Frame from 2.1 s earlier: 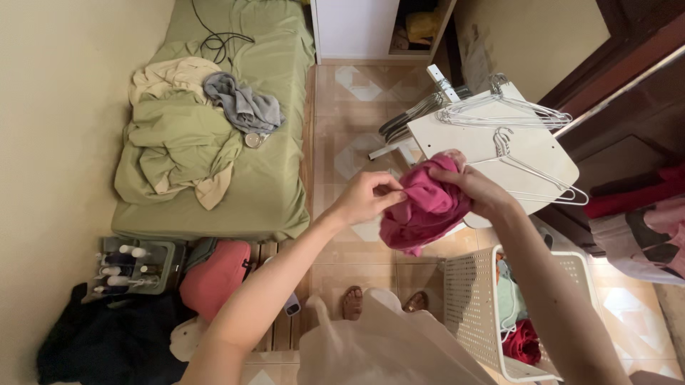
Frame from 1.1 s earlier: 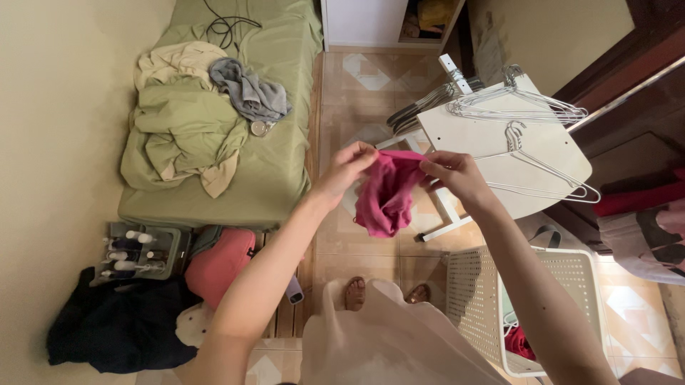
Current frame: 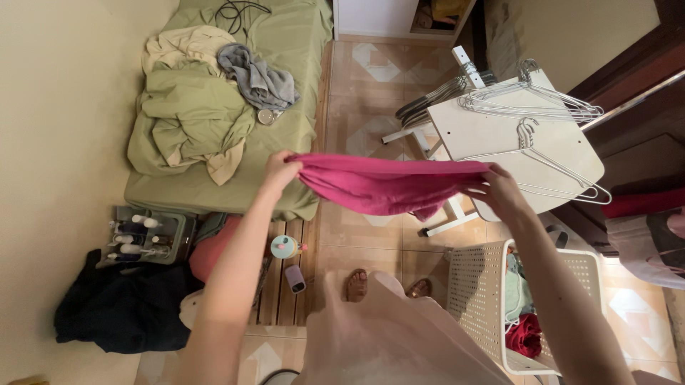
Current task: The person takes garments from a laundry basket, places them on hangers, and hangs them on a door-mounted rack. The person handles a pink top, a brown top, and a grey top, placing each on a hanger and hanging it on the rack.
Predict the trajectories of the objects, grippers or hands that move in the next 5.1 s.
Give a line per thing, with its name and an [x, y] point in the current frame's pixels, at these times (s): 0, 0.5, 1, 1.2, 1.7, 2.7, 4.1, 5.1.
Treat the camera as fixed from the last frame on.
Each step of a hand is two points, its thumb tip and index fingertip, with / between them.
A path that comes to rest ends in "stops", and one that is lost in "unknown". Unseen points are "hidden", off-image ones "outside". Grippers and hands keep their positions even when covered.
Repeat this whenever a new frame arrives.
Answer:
pink lace-trimmed top: [387, 185] [390, 188] [382, 184] [378, 186] [377, 183] [394, 158] [368, 184] [380, 187]
left hand: [299, 166]/[301, 160] [304, 161]/[316, 151] [307, 157]/[299, 165] [287, 151]/[288, 146] [283, 166]/[280, 158] [264, 117]/[281, 106] [264, 149]/[279, 141] [347, 170]/[362, 147]
right hand: [483, 170]/[471, 169] [486, 181]/[476, 165] [456, 186]/[464, 173] [472, 193]/[466, 174] [456, 176]/[462, 169] [520, 135]/[524, 115] [508, 156]/[490, 146] [430, 156]/[428, 152]

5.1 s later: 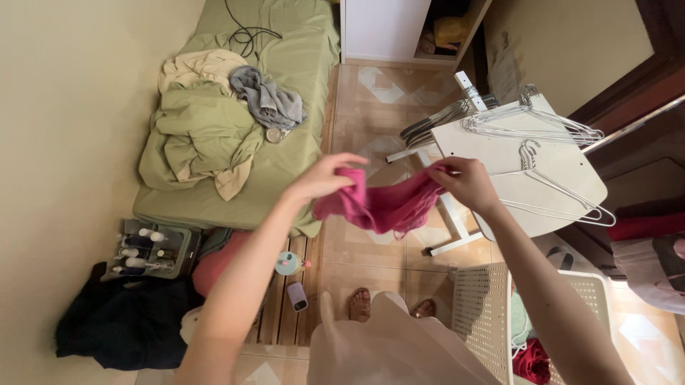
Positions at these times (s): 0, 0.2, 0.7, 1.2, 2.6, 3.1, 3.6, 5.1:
pink lace-trimmed top: [383, 202] [385, 212] [392, 190] [399, 211] [383, 220] [386, 221] [399, 208] [418, 224]
left hand: [352, 185]/[366, 163] [395, 187]/[407, 163] [376, 143]/[385, 139] [352, 196]/[348, 180] [403, 194]/[401, 197] [372, 203]/[375, 199] [307, 218]/[308, 217] [437, 207]/[443, 209]
right hand: [433, 173]/[431, 169] [415, 166]/[416, 166] [414, 246]/[410, 229] [428, 192]/[420, 192] [445, 174]/[425, 164] [454, 182]/[426, 170] [552, 152]/[534, 145] [450, 203]/[443, 200]

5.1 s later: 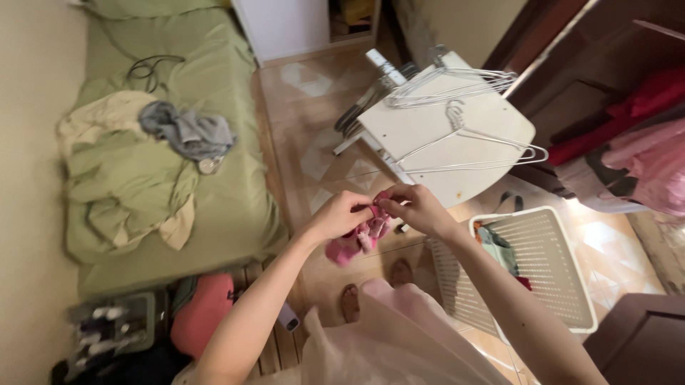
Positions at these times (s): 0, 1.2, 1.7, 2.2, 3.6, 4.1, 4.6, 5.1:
pink lace-trimmed top: [361, 233] [382, 127] [373, 123] [377, 121] [370, 131] [356, 144] [294, 199] [320, 197]
silver wire hanger: hidden [449, 98] [452, 109] [447, 101] [473, 112] [420, 126] [331, 153] [320, 112]
left hand: [374, 211]/[381, 211] [371, 105]/[374, 113] [372, 106]/[376, 108] [377, 103]/[381, 110] [366, 112]/[368, 120] [341, 120]/[345, 131] [303, 121]/[311, 138] [295, 202]/[300, 175]
right hand: [384, 204]/[380, 201] [420, 105]/[421, 108] [419, 108]/[418, 116] [414, 104]/[412, 116] [443, 138]/[452, 127] [446, 149]/[435, 141] [328, 202]/[327, 179] [331, 167]/[327, 167]

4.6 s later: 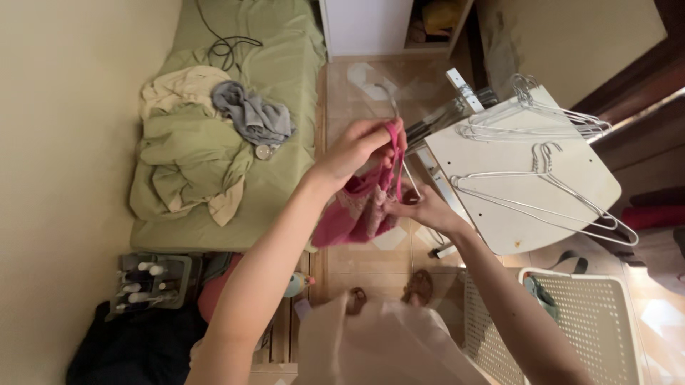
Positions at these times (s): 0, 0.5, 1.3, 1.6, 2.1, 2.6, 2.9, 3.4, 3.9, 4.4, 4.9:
pink lace-trimmed top: [362, 201] [385, 203] [361, 182] [378, 218] [358, 220] [348, 179] [369, 163] [388, 196] [364, 170] [364, 177] [377, 185]
silver wire hanger: [401, 160] [404, 120] [407, 161] [397, 180] [374, 192] [377, 178] [375, 179] [366, 165] [354, 142] [352, 138] [366, 144]
left hand: [396, 128]/[400, 146] [360, 203]/[365, 177] [355, 129]/[356, 129] [340, 149]/[349, 133] [348, 131]/[348, 126] [394, 187]/[398, 176] [385, 173]/[389, 167] [356, 157]/[360, 149] [348, 139]/[355, 123] [348, 128]/[354, 122] [364, 137]/[373, 132]
right hand: [390, 209]/[390, 185] [404, 176]/[400, 175] [428, 227]/[422, 212] [422, 252]/[417, 232] [407, 278]/[406, 263] [376, 238]/[382, 198] [397, 195]/[382, 199] [394, 205]/[393, 212] [428, 225]/[426, 222] [360, 197]/[349, 188] [419, 182]/[411, 177]

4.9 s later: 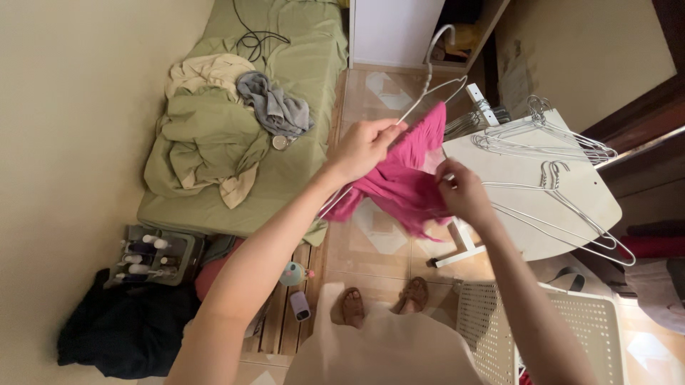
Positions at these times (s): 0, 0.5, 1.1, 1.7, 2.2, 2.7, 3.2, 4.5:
pink lace-trimmed top: [401, 176] [397, 158] [406, 171] [422, 174] [411, 178] [397, 175] [353, 159] [352, 178]
silver wire hanger: [398, 134] [406, 122] [433, 133] [403, 117] [408, 128] [422, 114] [391, 124] [372, 131]
left hand: [398, 126]/[406, 124] [407, 117]/[415, 117] [395, 149]/[405, 150] [348, 108]/[356, 96] [354, 116]/[357, 116] [410, 152]/[419, 143] [370, 159]/[374, 142] [355, 149]/[358, 141]
right hand: [440, 179]/[434, 173] [375, 186]/[372, 178] [485, 140]/[496, 128] [527, 128]/[521, 129] [519, 157]/[516, 161] [500, 159]/[481, 170] [491, 165]/[476, 183] [452, 179]/[446, 199]

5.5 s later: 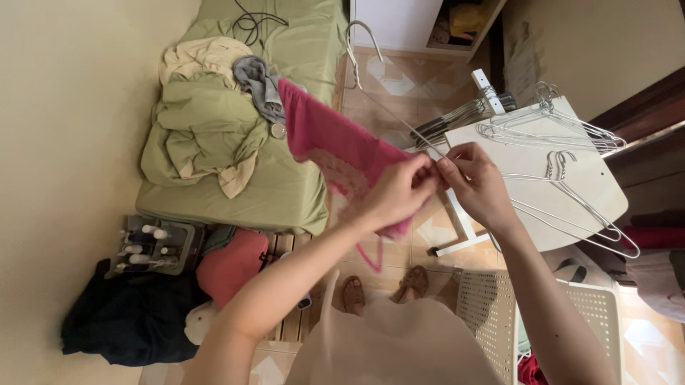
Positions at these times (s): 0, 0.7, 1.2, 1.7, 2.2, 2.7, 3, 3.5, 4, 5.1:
pink lace-trimmed top: [348, 158] [341, 163] [356, 174] [355, 176] [386, 175] [396, 178] [419, 186] [391, 172] [402, 193] [481, 245]
silver wire hanger: [359, 118] [359, 120] [358, 119] [358, 116] [391, 114] [404, 110] [422, 123] [388, 143] [416, 146] [487, 184]
left hand: [433, 178]/[432, 172] [397, 166]/[391, 159] [383, 155]/[377, 156] [410, 169]/[400, 168] [335, 140]/[324, 135] [363, 144]/[361, 129] [355, 118]/[354, 97] [406, 141]/[387, 115] [398, 150]/[387, 162] [467, 163]/[467, 154]
right hand: [442, 163]/[441, 173] [453, 155]/[452, 181] [458, 150]/[468, 180] [457, 148]/[463, 177] [495, 139]/[502, 160] [507, 143]/[513, 166] [519, 160]/[525, 182] [412, 212]/[416, 217] [483, 196]/[477, 191] [573, 258]/[562, 258]

